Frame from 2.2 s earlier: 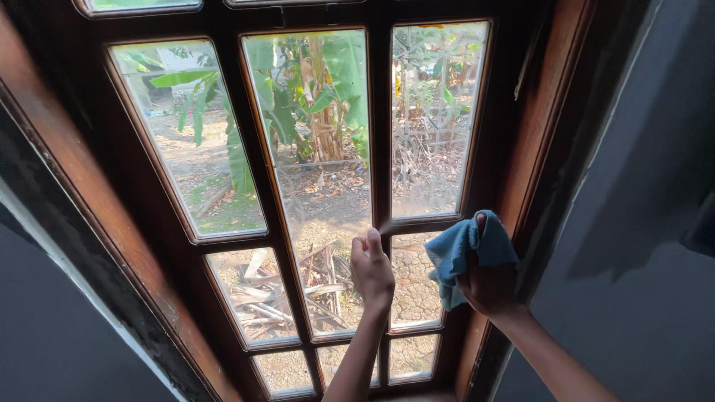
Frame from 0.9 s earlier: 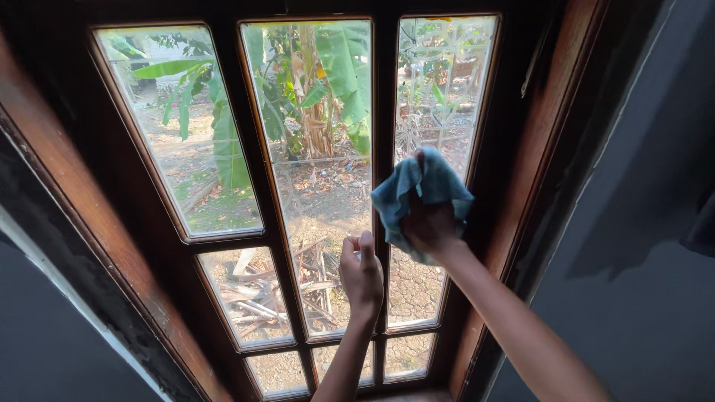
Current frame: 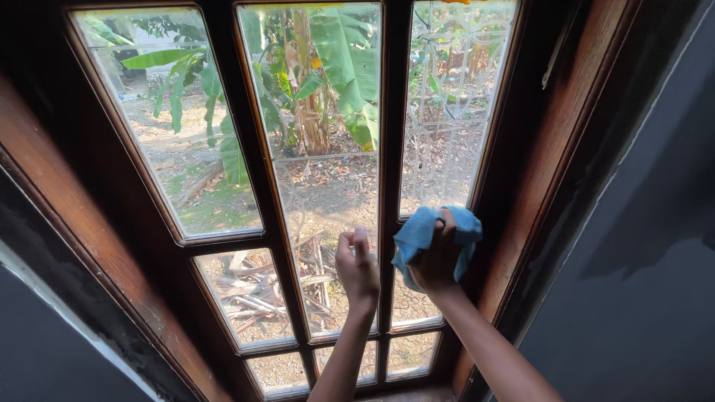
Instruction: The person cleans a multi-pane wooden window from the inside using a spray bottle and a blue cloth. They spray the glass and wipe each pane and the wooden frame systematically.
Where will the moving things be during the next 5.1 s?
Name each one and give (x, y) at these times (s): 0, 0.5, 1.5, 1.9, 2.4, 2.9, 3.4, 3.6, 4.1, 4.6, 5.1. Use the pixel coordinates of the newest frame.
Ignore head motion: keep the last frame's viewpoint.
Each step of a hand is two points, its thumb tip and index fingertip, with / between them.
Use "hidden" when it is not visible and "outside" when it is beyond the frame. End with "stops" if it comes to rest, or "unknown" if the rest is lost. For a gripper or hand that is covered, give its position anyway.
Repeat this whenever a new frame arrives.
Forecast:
blue cloth: (433, 237) (391, 185) (384, 300) (371, 206) (391, 280) (447, 282) (444, 289) (439, 291) (396, 249) (380, 266) (383, 282)
small clear spray bottle with pink-red top: (356, 252) (351, 249) (328, 271) (325, 277) (342, 300) (340, 318) (345, 363) (342, 370) (358, 320) (339, 284) (335, 290)
left hand: (358, 230)/(366, 248) (339, 228)/(349, 246) (314, 249)/(326, 266) (309, 255)/(322, 271) (331, 277)/(340, 301) (338, 293)/(346, 310) (344, 339)/(345, 357) (346, 346)/(343, 365) (350, 297)/(355, 310) (326, 264)/(335, 269) (324, 276)/(332, 275)
right hand: (398, 240)/(428, 217) (378, 191)/(377, 146) (372, 311)/(370, 275) (348, 214)/(360, 174) (393, 285)/(395, 264) (441, 286)/(456, 257) (429, 299)/(446, 269) (426, 301)/(441, 274) (389, 268)/(391, 239) (373, 282)/(371, 263) (371, 303)/(369, 285)

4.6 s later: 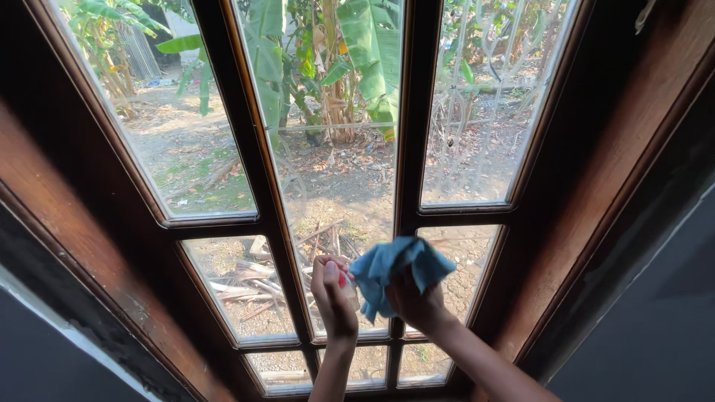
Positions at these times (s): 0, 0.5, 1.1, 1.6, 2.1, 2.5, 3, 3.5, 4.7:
blue cloth: (398, 269) (401, 287) (397, 340) (401, 289) (404, 295) (389, 291) (396, 259) (394, 346) (488, 342)
small clear spray bottle with pink-red top: (346, 288) (341, 296) (339, 319) (333, 331) (344, 338) (341, 343) (340, 349) (341, 357) (403, 301)
left hand: (332, 264)/(343, 269) (328, 278)/(339, 277) (328, 300)/(341, 299) (323, 311)/(337, 312) (335, 316)/(346, 319) (331, 321)/(345, 325) (334, 329)/(344, 331) (336, 333)/(345, 339) (410, 282)/(419, 294)
right hand: (389, 287)/(388, 264) (385, 310)/(384, 290) (381, 358)/(384, 333) (378, 299)/(397, 276) (387, 318)/(389, 298) (376, 305)/(378, 283) (383, 280)/(385, 255) (382, 358)/(384, 344) (455, 338)/(479, 322)

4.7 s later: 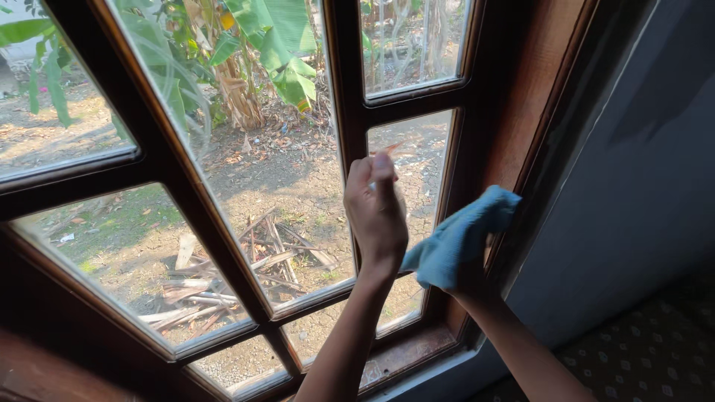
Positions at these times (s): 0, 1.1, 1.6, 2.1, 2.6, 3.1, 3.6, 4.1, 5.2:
blue cloth: (461, 238) (499, 250) (496, 273) (473, 252) (442, 180) (437, 267) (442, 171) (429, 257) (408, 176)
small clear spray bottle with pink-red top: (377, 190) (417, 239) (411, 264) (410, 269) (400, 256) (406, 257) (404, 244) (398, 245) (373, 252)
left hand: (381, 155)/(391, 182) (425, 210)/(424, 231) (418, 240)/(419, 259) (419, 249)/(417, 268) (404, 242)/(407, 255) (414, 240)/(413, 251) (399, 224)/(403, 237) (392, 224)/(396, 236) (357, 230)/(371, 243)
right hand: (429, 246)/(447, 222) (464, 263)/(470, 247) (461, 286)/(481, 252) (446, 257)/(463, 229) (423, 199)/(433, 187) (418, 269)/(422, 262) (423, 187)/(431, 178) (403, 261)/(412, 249) (379, 196)/(391, 174)

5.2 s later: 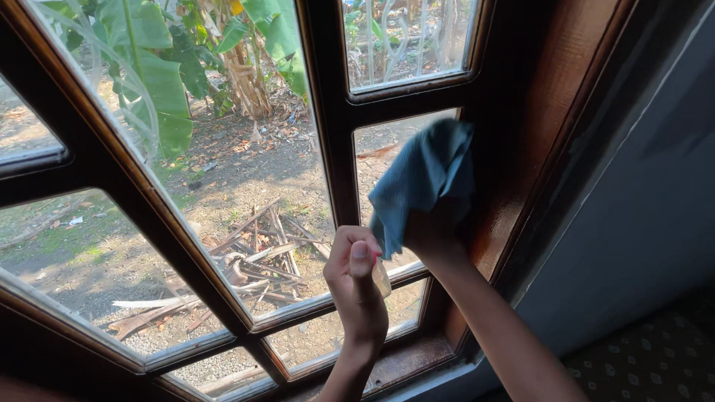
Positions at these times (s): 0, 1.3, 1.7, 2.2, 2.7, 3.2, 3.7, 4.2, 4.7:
blue cloth: (422, 176) (505, 121) (538, 152) (551, 129) (545, 63) outside outside outside outside
small clear spray bottle with pink-red top: (378, 269) (414, 134) (412, 82) (414, 35) outside outside outside hidden hidden
left hand: (359, 244)/(376, 256) (431, 76)/(443, 124) (427, 9)/(439, 78) outside/(441, 32) outside outside unknown
right hand: (388, 197)/(403, 173) (454, 133)/(497, 90) (503, 166)/(552, 136) (513, 142)/(555, 116) (518, 83)/(561, 52) outside outside outside outside

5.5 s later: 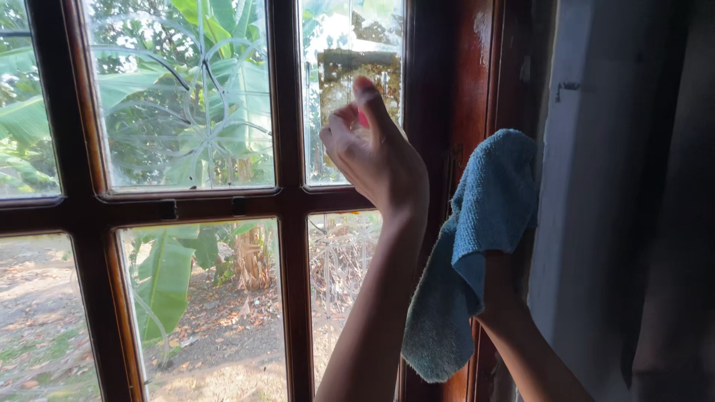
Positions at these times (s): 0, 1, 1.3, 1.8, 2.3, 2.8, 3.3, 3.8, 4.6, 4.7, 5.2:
blue cloth: (474, 237) (380, 35) (375, 43) (390, 77) (383, 108) (390, 147) (411, 174) (417, 219) (419, 306) (419, 325) (412, 398)
small clear spray bottle with pink-red top: (366, 128) (349, 105) (347, 114) (358, 143) (362, 181) (359, 221) (355, 219) (373, 250) (373, 331) (370, 341) (373, 372)
left hand: (364, 83)/(372, 117) (322, 45)/(345, 66) (323, 61)/(342, 82) (331, 93)/(352, 123) (331, 136)/(360, 155) (331, 179)/(357, 196) (323, 179)/(348, 195) (350, 211)/(367, 237) (358, 293)/(365, 315) (355, 303)/(365, 325) (362, 331)/(368, 354)
right hand: (450, 262)/(459, 245) (371, 49)/(371, 17) (373, 32)/(372, 6) (361, 99)/(367, 79) (364, 125)/(370, 110) (361, 174)/(373, 157) (384, 202)/(392, 173) (389, 252)/(394, 226) (383, 333)/(400, 301) (379, 345)/(395, 320) outside/(402, 382)

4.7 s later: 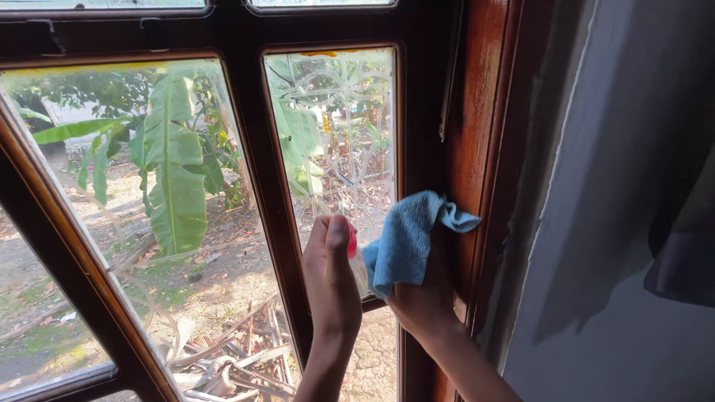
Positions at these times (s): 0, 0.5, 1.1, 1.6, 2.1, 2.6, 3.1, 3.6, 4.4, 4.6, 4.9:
blue cloth: (411, 240) (406, 307) outside (405, 332) (393, 194) (390, 279) (382, 272) (399, 289) outside outside outside
small clear spray bottle with pink-red top: (355, 259) (361, 289) (361, 341) (352, 353) (338, 325) (324, 322) (319, 355) (322, 380) outside outside outside
left hand: (334, 220)/(351, 243) (346, 249)/(357, 271) (352, 303)/(358, 323) (346, 316)/(352, 338) (328, 288)/(341, 307) (304, 287)/(327, 301) (304, 316)/(319, 331) (314, 349)/(323, 365) outside outside outside
right hand: (370, 261)/(386, 236) (374, 325)/(396, 294) (374, 387)/(395, 362) (361, 343)/(385, 308) (345, 231)/(377, 183) (350, 298)/(366, 264) (349, 293)/(364, 263) (377, 310)/(376, 294) outside outside outside

